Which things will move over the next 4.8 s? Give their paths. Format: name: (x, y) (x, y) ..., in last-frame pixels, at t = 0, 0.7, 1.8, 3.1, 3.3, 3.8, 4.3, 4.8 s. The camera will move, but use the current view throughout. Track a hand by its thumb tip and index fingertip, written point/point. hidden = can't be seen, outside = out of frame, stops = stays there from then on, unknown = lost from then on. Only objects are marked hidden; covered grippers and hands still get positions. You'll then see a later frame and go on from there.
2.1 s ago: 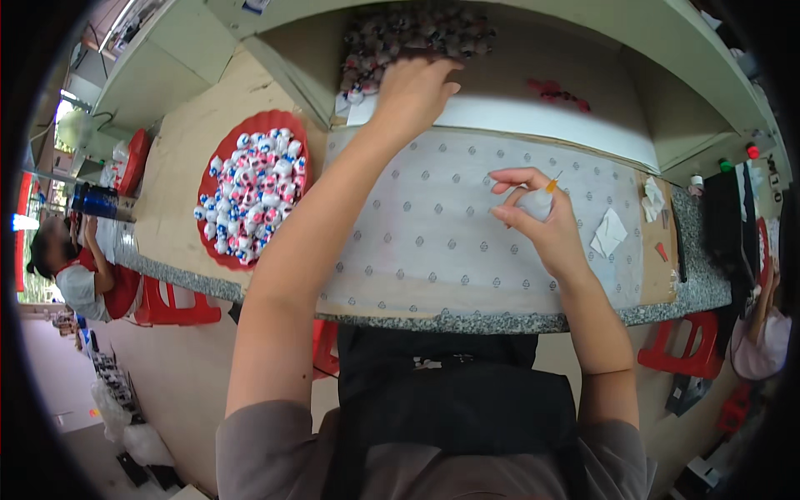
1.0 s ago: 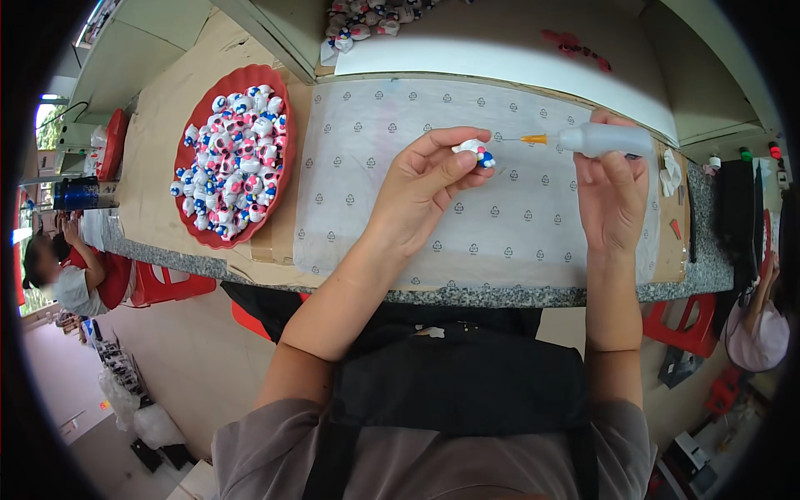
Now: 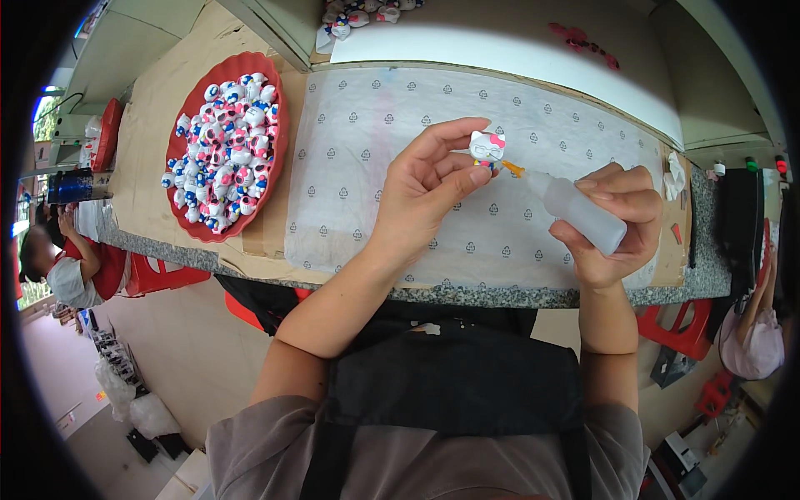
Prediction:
translucent glue bottle with orange needle tip: (576, 210) (580, 212) (584, 216) (620, 66) (573, 21) (605, 124) (574, 170) (561, 168)
white cat figurine: (488, 150) (487, 148) (488, 150) (452, 130) (458, 128) (473, 138) (485, 150) (492, 159)
tiny pink sunglasses: hidden hidden hidden hidden hidden (554, 114) (504, 170) (492, 169)
left hand: (487, 174)/(484, 125) (489, 175)/(482, 125) (489, 177)/(483, 127) (457, 153)/(444, 107) (462, 151)/(451, 108) (477, 164)/(468, 115) (486, 175)/(481, 130) (492, 183)/(493, 141)
right hand: (537, 229)/(597, 197) (537, 227)/(596, 203) (539, 231)/(602, 204) (601, 68)/(602, 52) (566, 31)/(575, 22) (557, 120)/(561, 108) (521, 176)/(525, 166) (508, 172)/(518, 165)

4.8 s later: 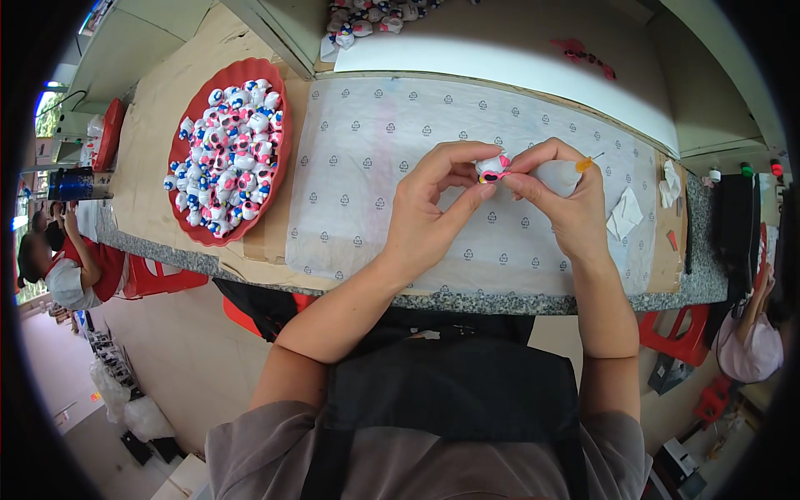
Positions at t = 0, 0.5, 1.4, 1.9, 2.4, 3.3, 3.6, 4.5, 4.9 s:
translucent glue bottle with orange needle tip: (559, 176) (552, 186) (563, 187) (577, 170) (604, 151) (618, 176) (582, 212) (579, 215) (575, 225)
white cat figurine: (491, 167) (499, 179) (508, 185) hidden hidden hidden hidden hidden hidden
left hand: (492, 191)/(492, 151) (492, 195)/(494, 163) (505, 197)/(512, 174) (295, 97)/(268, 64) (482, 3)/(497, 1) (487, 165)/(480, 121) (483, 166)/(474, 116) (488, 174)/(483, 124) (492, 177)/(487, 131)
right hand: (507, 180)/(517, 174) (500, 196)/(507, 162) (513, 201)/(518, 181) (525, 189)/(538, 118) (587, 168)/(597, 125) (603, 190)/(636, 162) (543, 231)/(604, 202) (541, 232)/(603, 208) (534, 240)/(595, 217)

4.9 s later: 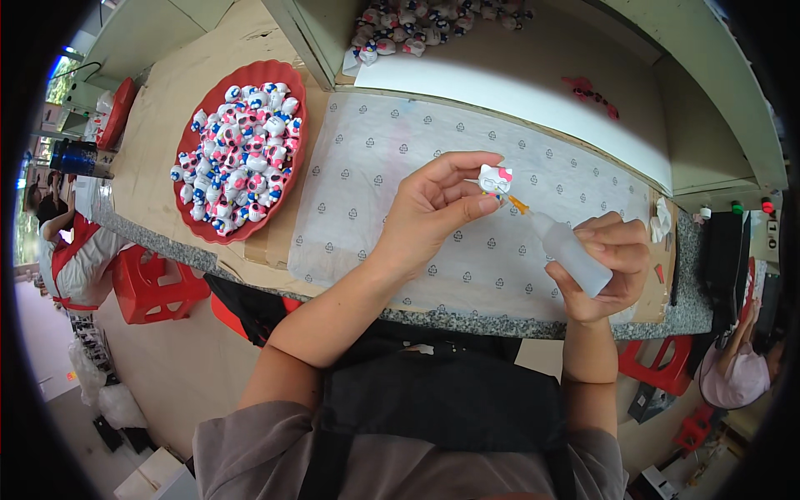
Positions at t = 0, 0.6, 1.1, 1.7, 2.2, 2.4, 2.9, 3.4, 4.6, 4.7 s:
translucent glue bottle with orange needle tip: (571, 254) (572, 249) (577, 249) (564, 253) (571, 241) (631, 185) (574, 76) (581, 188) (552, 205) (551, 207)
white cat figurine: (495, 181) (493, 180) (492, 177) (496, 185) (486, 177) (453, 150) (461, 150) (483, 165) (505, 193) (506, 194)
tiny pink sunglasses: hidden hidden hidden hidden hidden hidden hidden (532, 182) (509, 204) (510, 206)
left hand: (497, 204)/(496, 161) (494, 204)/(495, 158) (494, 201)/(495, 157) (497, 210)/(503, 167) (486, 200)/(492, 157) (465, 178)/(457, 134) (469, 172)/(463, 132) (489, 191)/(486, 147) (498, 205)/(507, 178) (498, 207)/(507, 180)
right hand: (532, 266)/(590, 248) (539, 260)/(593, 242) (546, 260)/(596, 242) (527, 265)/(583, 244) (543, 251)/(590, 232) (608, 195)/(629, 163) (567, 83)/(577, 70) (540, 187)/(544, 178) (511, 203)/(522, 183) (508, 208)/(518, 186)

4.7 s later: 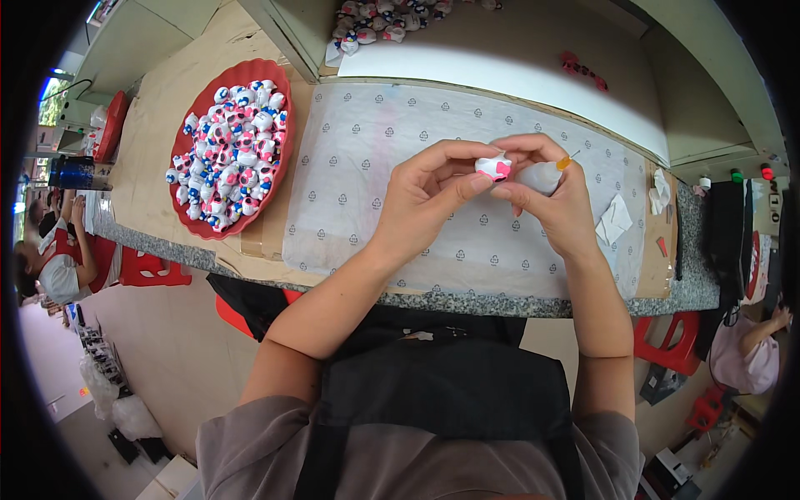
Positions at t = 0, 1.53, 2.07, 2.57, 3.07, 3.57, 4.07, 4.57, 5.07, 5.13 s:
translucent glue bottle with orange needle tip: (540, 177) (542, 173) (586, 168) (588, 179) (572, 163) (572, 167) (562, 166) (562, 169) (580, 145) (587, 147)
left hand: (485, 180)/(493, 152) (490, 184)/(496, 162) (280, 113)/(273, 84) (409, 78)/(394, 80) (284, 147)/(286, 129) (237, 148)/(241, 121) (259, 111)/(260, 98) outside (470, 150)/(470, 125) (472, 160)/(470, 130)
right hand: (496, 181)/(505, 158) (502, 183)/(508, 168) (546, 173)/(540, 137) (557, 176)/(550, 145) (539, 165)/(535, 139) (539, 168)/(535, 144) (529, 174)/(521, 148) (528, 175)/(524, 141) (579, 160)/(580, 124) (577, 165)/(585, 130)

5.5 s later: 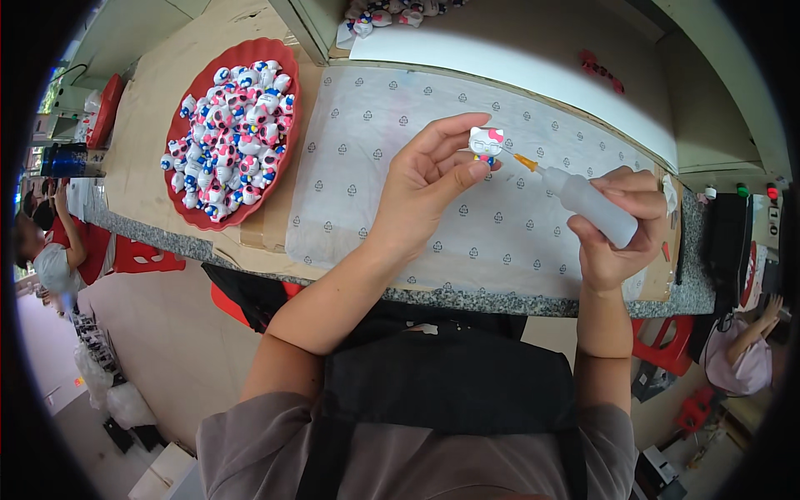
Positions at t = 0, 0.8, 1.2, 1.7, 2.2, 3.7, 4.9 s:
translucent glue bottle with orange needle tip: (591, 207) (576, 221) (575, 220) (573, 223) (574, 224) (588, 173) (564, 204)
white cat figurine: (486, 144) (487, 149) (492, 152) (493, 155) (490, 156) (488, 148) (509, 182)
tiny pink sunglasses: hidden hidden hidden hidden hidden (524, 168) (507, 193)
left hand: (489, 168)/(483, 118) (492, 175)/(487, 123) (492, 178)/(491, 127) (494, 184)/(493, 135) (492, 184)/(495, 135) (489, 173)/(488, 128) (500, 197)/(509, 165)
right hand: (561, 217)/(614, 192) (541, 231)/(593, 209) (540, 228)/(593, 209) (536, 234)/(590, 213) (538, 234)/(588, 213) (538, 173)/(543, 166) (511, 198)/(519, 173)

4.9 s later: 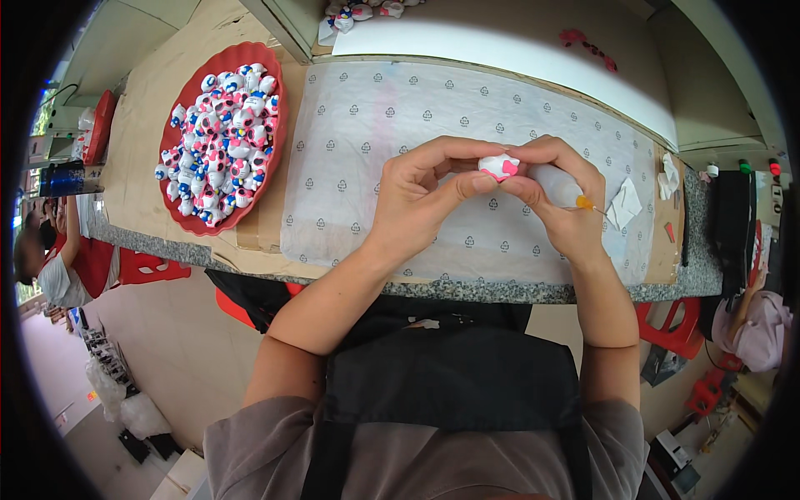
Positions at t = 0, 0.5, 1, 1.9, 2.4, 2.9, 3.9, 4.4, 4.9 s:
translucent glue bottle with orange needle tip: (558, 186) (555, 175) (539, 154) (583, 159) (554, 177) (586, 155) (607, 127) (604, 200) (586, 211)
white cat figurine: (499, 166) (497, 165) (483, 148) hidden hidden hidden hidden hidden hidden
white cat figurine: hidden hidden hidden hidden hidden hidden (489, 76) (487, 135) (491, 141)
bunch of tiny pink sunglasses: (588, 47) (588, 47) (588, 47) (588, 47) (588, 47) (622, 56) (557, 49) stops
left hand: (490, 183)/(497, 149) (487, 177)/(494, 144) (483, 163)/(488, 133) (409, 37)/outside outside (590, 66)/(594, 36) (495, 83)/(497, 52) (487, 159)/(477, 109) (491, 168)/(484, 117)
right hand: (502, 184)/(508, 157) (505, 179)/(506, 155) (499, 165)/(498, 142) (540, 167)/(535, 122) (525, 180)/(518, 149) (546, 156)/(540, 130) (599, 154)/(606, 104) (571, 212)/(627, 186) (549, 230)/(603, 201)

